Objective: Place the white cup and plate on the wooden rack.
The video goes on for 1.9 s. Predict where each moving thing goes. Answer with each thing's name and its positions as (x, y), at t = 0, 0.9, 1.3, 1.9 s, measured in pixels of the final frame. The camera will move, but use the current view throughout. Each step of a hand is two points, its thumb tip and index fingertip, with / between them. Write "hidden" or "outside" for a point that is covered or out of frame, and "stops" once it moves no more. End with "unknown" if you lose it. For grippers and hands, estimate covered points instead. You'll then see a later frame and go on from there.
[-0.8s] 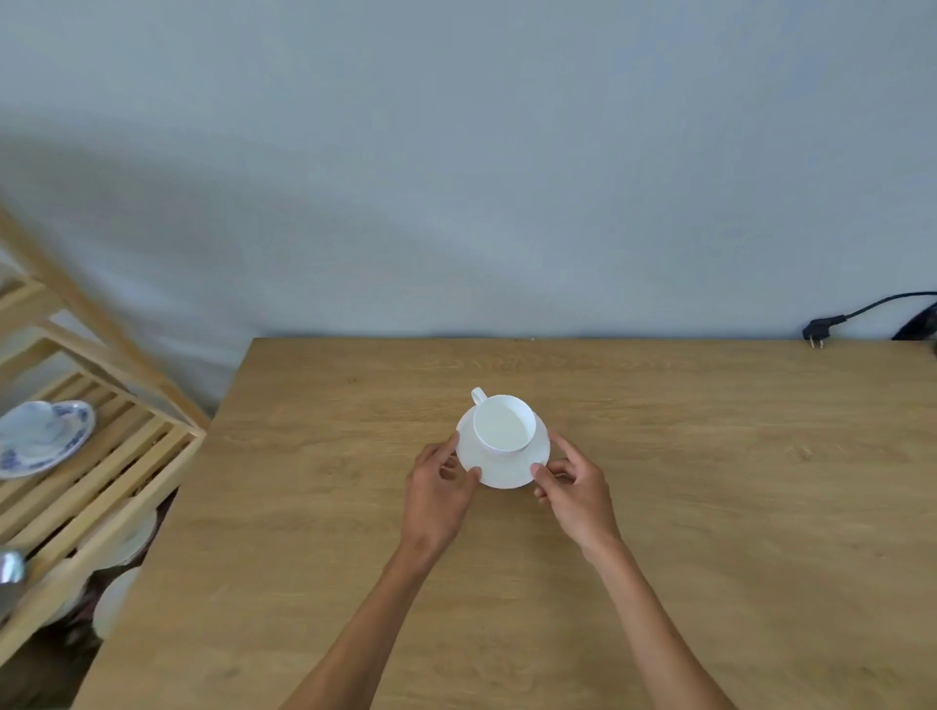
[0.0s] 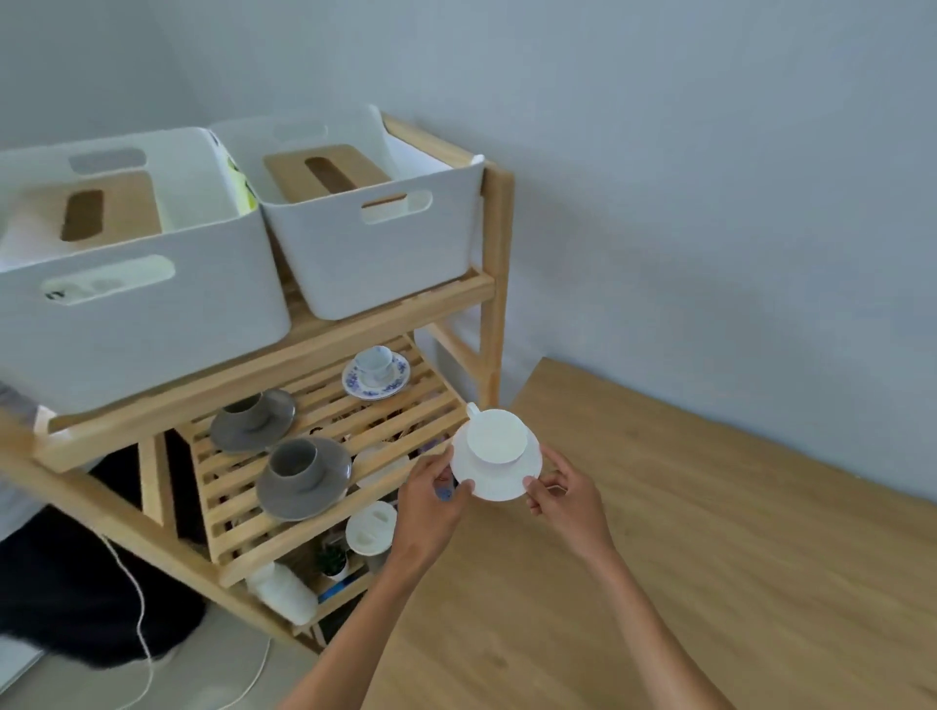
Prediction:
white cup: (496, 438) (410, 414) (409, 409) (407, 398)
white saucer: (496, 468) (412, 435) (410, 429) (409, 418)
left hand: (471, 481)/(455, 442) (394, 448)/(385, 428) (403, 448)/(383, 419) (400, 437)/(377, 414)
right hand: (528, 481)/(540, 443) (432, 446)/(441, 414) (432, 438)/(444, 408) (430, 427)/(441, 399)

